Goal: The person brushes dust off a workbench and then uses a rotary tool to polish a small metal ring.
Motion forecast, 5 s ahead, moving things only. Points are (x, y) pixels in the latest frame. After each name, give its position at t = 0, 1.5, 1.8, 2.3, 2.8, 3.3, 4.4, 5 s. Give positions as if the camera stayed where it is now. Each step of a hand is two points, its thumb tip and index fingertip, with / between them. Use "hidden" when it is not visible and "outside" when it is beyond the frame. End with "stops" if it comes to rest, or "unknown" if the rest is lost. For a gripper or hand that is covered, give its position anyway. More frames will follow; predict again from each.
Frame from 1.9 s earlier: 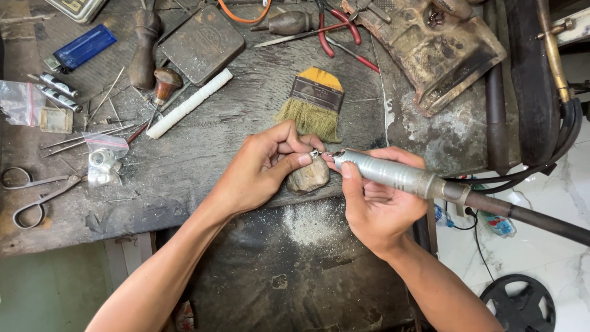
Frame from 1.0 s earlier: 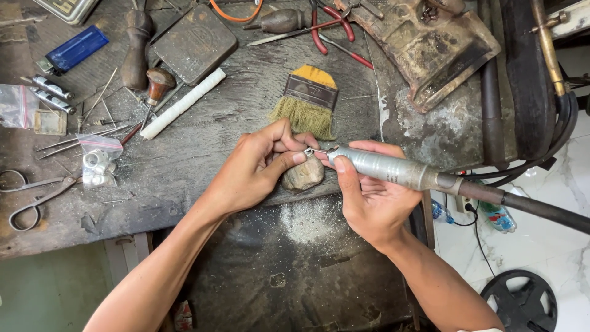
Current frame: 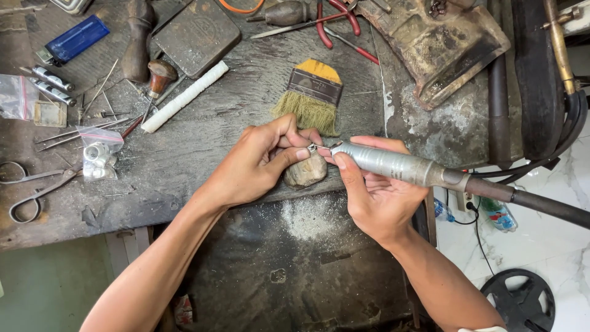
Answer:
silver rotary tool handpiece: (389, 164) (411, 159) (407, 158) (393, 167) (390, 164) (390, 160) (387, 162) (420, 165)
right hand: (338, 158)/(354, 143) (379, 159)/(391, 139) (375, 159)/(386, 140) (356, 162)/(367, 146) (351, 158)/(364, 144) (344, 155)/(355, 141) (340, 158)/(358, 142) (385, 164)/(396, 146)

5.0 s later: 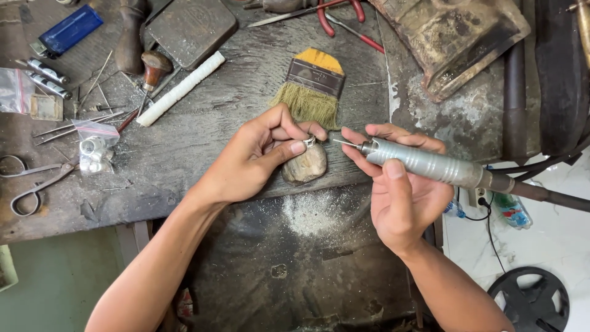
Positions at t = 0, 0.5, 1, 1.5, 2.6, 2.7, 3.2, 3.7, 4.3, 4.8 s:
small silver ring: (310, 142) (309, 142) (310, 143) (309, 144) (308, 144) (308, 144) (309, 145) (308, 142) (304, 140) (274, 143)
silver rotary tool handpiece: (424, 163) (397, 163) (389, 163) (385, 167) (389, 161) (389, 161) (388, 162) (402, 169) (409, 175) (417, 175)
left hand: (303, 143)/(296, 146) (305, 143)/(297, 145) (305, 146)/(293, 151) (305, 147)/(290, 152) (306, 146)/(290, 151) (306, 146)/(289, 151) (306, 145)/(291, 152) (302, 143)/(300, 145) (300, 146)/(292, 133) (273, 151)/(268, 132)
right hand: (387, 162)/(398, 142) (356, 162)/(374, 142) (348, 160)/(366, 141) (336, 158)/(358, 136) (337, 155)/(353, 135) (337, 156)/(353, 135) (337, 156)/(353, 135) (354, 163)/(371, 141) (364, 167)/(380, 146) (371, 167)/(388, 146)

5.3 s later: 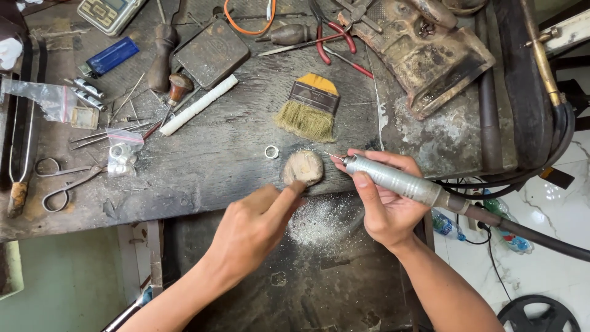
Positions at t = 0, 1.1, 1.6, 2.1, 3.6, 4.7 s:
small silver ring: (272, 152) (272, 152) (272, 152) (285, 153) (311, 152) (311, 152)
silver rotary tool handpiece: (395, 180) (370, 201) (372, 198) (402, 169) (384, 168) (378, 169)
white wax stick: (199, 105) (274, 169) (274, 169) (189, 117) stops
left hand: (291, 203)/(298, 186) (266, 172)/(272, 173) (266, 172)/(272, 172) (285, 158)/(291, 144) (306, 156)/(300, 154) (307, 150)/(292, 154)
right hand: (356, 175)/(368, 155) (336, 199)/(341, 180) (338, 196)/(339, 175) (375, 170)/(393, 149) (354, 166)/(368, 152) (334, 165)/(346, 147)

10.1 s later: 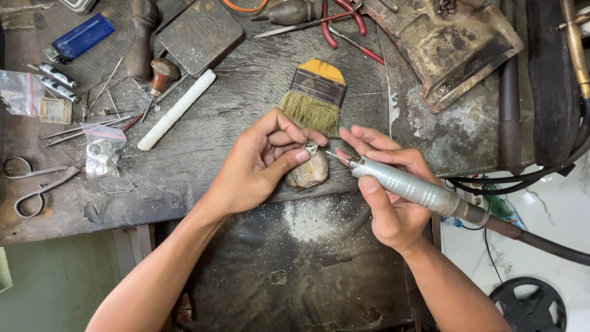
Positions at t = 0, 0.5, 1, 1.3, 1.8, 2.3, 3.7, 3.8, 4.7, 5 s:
silver rotary tool handpiece: (407, 186) (417, 187) (410, 172) (408, 169) (406, 164) (401, 159) (386, 183) stops
left hand: (307, 152)/(298, 145) (308, 155)/(296, 146) (309, 156)/(300, 156) (306, 149)/(308, 147) (308, 155)/(306, 154) (311, 159)/(303, 144) (306, 152)/(305, 153) (305, 151)/(305, 153) (305, 156)/(296, 158) (303, 155)/(295, 159)
right hand: (366, 179)/(370, 157) (378, 177)/(383, 159) (368, 166)/(385, 149) (374, 170)/(384, 148) (385, 163)/(379, 147) (381, 159)/(377, 142) (353, 181)/(372, 163) (353, 181)/(373, 163) (350, 177)/(370, 159) (338, 174)/(354, 152)

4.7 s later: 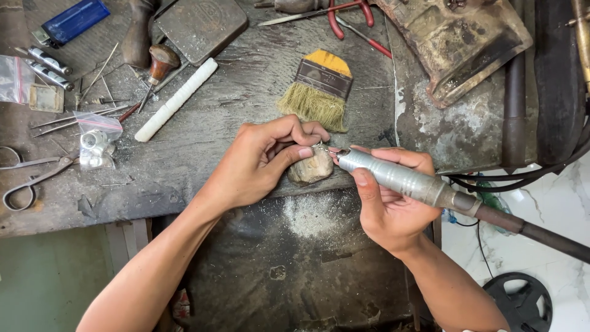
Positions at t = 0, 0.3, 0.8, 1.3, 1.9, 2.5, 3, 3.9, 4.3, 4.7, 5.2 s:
small silver ring: (319, 146) (319, 146) (319, 147) (320, 147) (318, 146) (320, 147) (318, 145) (328, 168) stops
silver rotary tool handpiece: (393, 176) (391, 178) (390, 177) (392, 175) (395, 177) (389, 178) (418, 192) (423, 211) (426, 205) stops
left hand: (311, 150)/(302, 153) (309, 149)/(301, 154) (309, 150)/(300, 154) (310, 150)/(301, 153) (312, 149)/(301, 152) (312, 150)/(303, 155) (315, 154)/(323, 137) (317, 175)/(328, 156) stops
right hand: (356, 173)/(377, 155) (345, 169)/(362, 148) (344, 167)/(358, 150) (344, 167)/(355, 148) (351, 169)/(367, 149) (340, 169)/(354, 149) (381, 189)/(391, 161) (395, 216)/(403, 176) (401, 207)/(404, 173) (411, 207)/(409, 176) (408, 208)/(406, 176)

